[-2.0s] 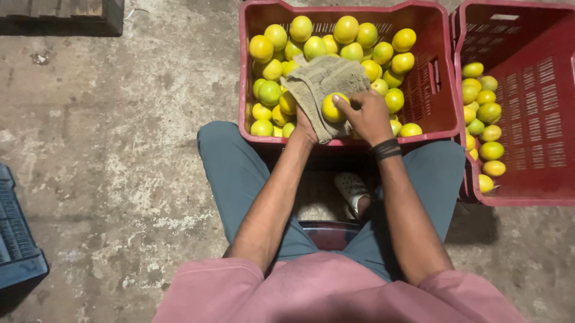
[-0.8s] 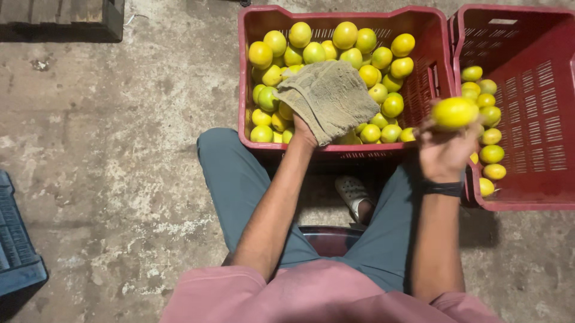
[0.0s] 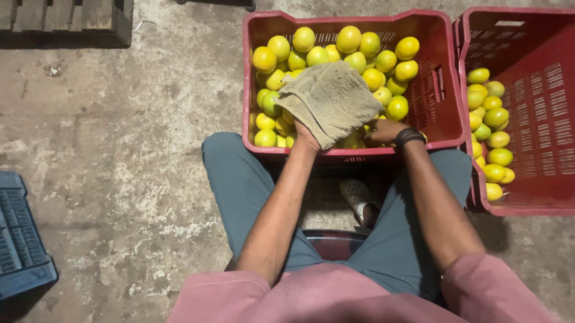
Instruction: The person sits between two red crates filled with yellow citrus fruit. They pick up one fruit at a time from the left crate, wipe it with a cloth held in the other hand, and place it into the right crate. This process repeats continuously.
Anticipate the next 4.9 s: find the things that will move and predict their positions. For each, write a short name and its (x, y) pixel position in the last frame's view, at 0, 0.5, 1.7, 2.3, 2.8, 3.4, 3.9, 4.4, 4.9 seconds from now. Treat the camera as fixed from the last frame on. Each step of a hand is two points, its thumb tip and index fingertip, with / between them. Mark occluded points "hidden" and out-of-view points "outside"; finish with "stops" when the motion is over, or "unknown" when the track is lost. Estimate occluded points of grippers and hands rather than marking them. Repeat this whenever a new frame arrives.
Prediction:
yellow-green citrus fruit: hidden hidden (338, 100) (345, 108) (337, 110) (336, 111) (336, 112) (334, 113) (333, 121)
left hand: (298, 94)/(325, 82) (296, 94)/(323, 82) (307, 89)/(334, 84) (312, 92)/(336, 85) (302, 92)/(328, 83) (309, 92)/(333, 85) (315, 92)/(340, 89) (309, 91)/(336, 87) (310, 93)/(344, 96)
right hand: (365, 139)/(363, 130) (344, 137)/(347, 120) (334, 111)/(346, 88) (339, 121)/(357, 96) (338, 133)/(342, 101) (350, 114)/(360, 104) (344, 120)/(350, 110) (330, 126)/(343, 105) (341, 115)/(343, 129)

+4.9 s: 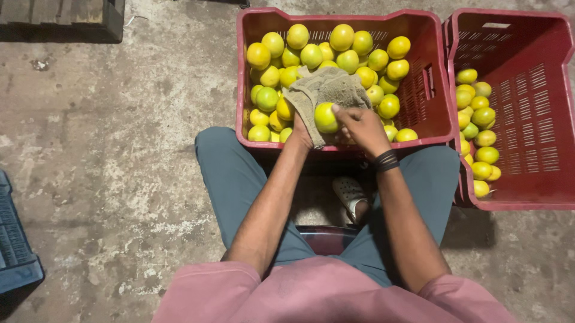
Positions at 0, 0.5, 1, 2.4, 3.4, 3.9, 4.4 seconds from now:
gray-beige cloth: (325, 97) (324, 99) (324, 100) (322, 98) (323, 98) (331, 108) (311, 90)
yellow-green citrus fruit: (328, 118) (329, 110) (332, 111) (327, 114) (328, 117) (463, 114) (473, 105)
left hand: (304, 90)/(338, 94) (306, 90)/(335, 86) (310, 89)/(340, 87) (306, 92)/(333, 87) (302, 93)/(326, 87) (303, 93)/(330, 88) (292, 95)/(312, 82)
right hand: (335, 111)/(338, 126) (332, 130)/(339, 97) (344, 102)/(357, 96) (337, 101)/(346, 96) (323, 127)/(335, 100) (483, 111)/(472, 118) (416, 84)/(422, 74)

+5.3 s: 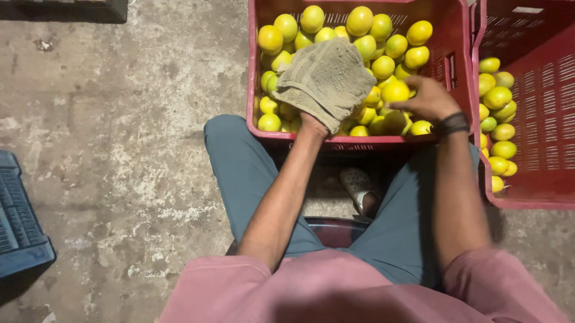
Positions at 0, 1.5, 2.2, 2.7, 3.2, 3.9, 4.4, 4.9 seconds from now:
gray-beige cloth: (325, 83) (334, 86) stops
yellow citrus fruit: (395, 93) (343, 105) (344, 106) (338, 98) (338, 107) (338, 110) (347, 99) (345, 113)
left hand: (303, 84)/(327, 72) (316, 80)/(346, 78) (314, 81)/(344, 77) (310, 81)/(337, 74) (316, 79)/(344, 78) (318, 82)/(344, 79) (317, 79)/(342, 71) (313, 81)/(345, 76)
right hand: (388, 108)/(398, 84) (346, 109)/(352, 94) (338, 113)/(352, 91) (338, 117)/(341, 88) (346, 104)/(347, 105) (338, 111)/(346, 97) (337, 110)/(347, 83) (340, 113)/(347, 99)

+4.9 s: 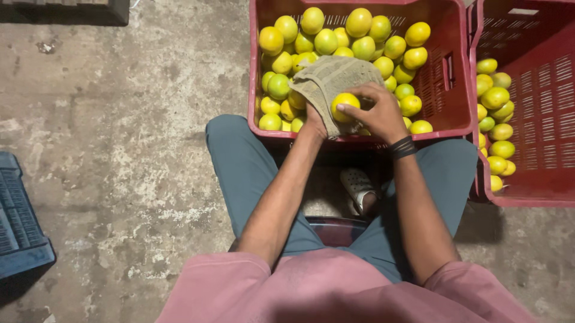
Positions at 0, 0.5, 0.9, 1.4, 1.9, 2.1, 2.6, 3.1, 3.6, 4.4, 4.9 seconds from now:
yellow citrus fruit: (346, 107) (350, 91) (410, 109) hidden hidden hidden hidden hidden hidden hidden hidden
golden-yellow citrus fruit: (358, 22) (358, 22) (358, 22) (358, 22) (345, 31) (353, 52) (349, 104) (356, 100) (345, 106) (348, 99) (345, 105)
left hand: (313, 79)/(345, 74) (313, 78)/(343, 72) (310, 79)/(339, 71) (309, 80)/(338, 70) (306, 79)/(334, 70) (306, 77)/(331, 65) (321, 78)/(347, 74) stops
right hand: (341, 108)/(348, 95) (341, 106)/(352, 78) (402, 112)/(415, 93) (391, 30)/(404, 5) (341, 39)/(346, 14) (349, 67)/(354, 37) (346, 111)/(355, 94) (348, 118)/(355, 90) (354, 99)/(354, 112) (350, 98)/(364, 89) (343, 101)/(354, 94)

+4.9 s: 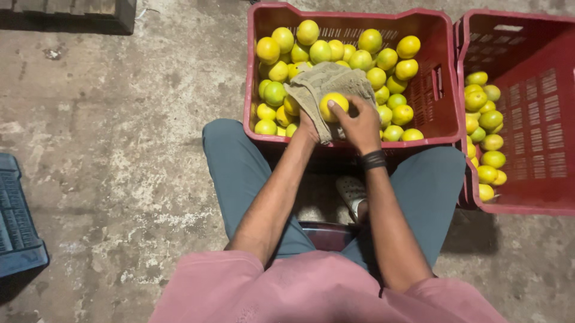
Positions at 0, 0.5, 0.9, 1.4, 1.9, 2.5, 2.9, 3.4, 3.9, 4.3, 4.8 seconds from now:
right hand: (333, 105)/(344, 99) (344, 124)/(353, 89) (336, 115)/(345, 99) (333, 121)/(338, 92) (345, 100)/(355, 94) (341, 115)/(344, 120) (334, 115)/(348, 93) (332, 116)/(347, 98) (343, 110)/(357, 101) (334, 106)/(348, 100) (348, 106)/(349, 97)

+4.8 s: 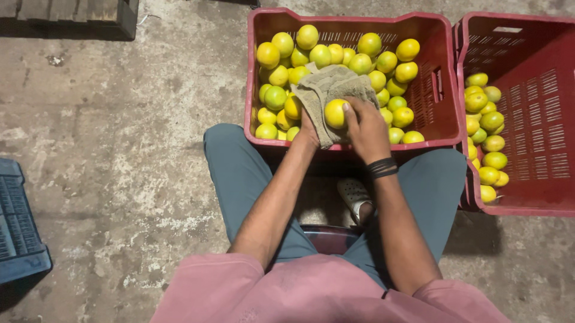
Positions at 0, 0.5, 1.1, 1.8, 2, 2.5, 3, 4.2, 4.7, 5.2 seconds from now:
gray-beige cloth: (332, 95) (333, 99) (343, 105) (339, 99) (336, 96) (330, 93) (333, 95) (332, 97) stops
golden-yellow citrus fruit: (338, 114) (345, 108) (505, 108) hidden hidden hidden hidden hidden hidden hidden
pale green citrus fruit: (360, 65) (360, 65) (360, 65) (350, 82) (348, 86) (341, 98) (338, 111) (340, 114) (341, 105) (339, 114)
right hand: (347, 108)/(348, 99) (346, 124)/(351, 92) (478, 109)/(524, 105) (362, 69)/(358, 57) (370, 74)/(375, 59) (349, 113)/(355, 79) (345, 113)/(348, 108) (345, 116)/(349, 93) (340, 121)/(341, 93) (341, 126)/(343, 97)

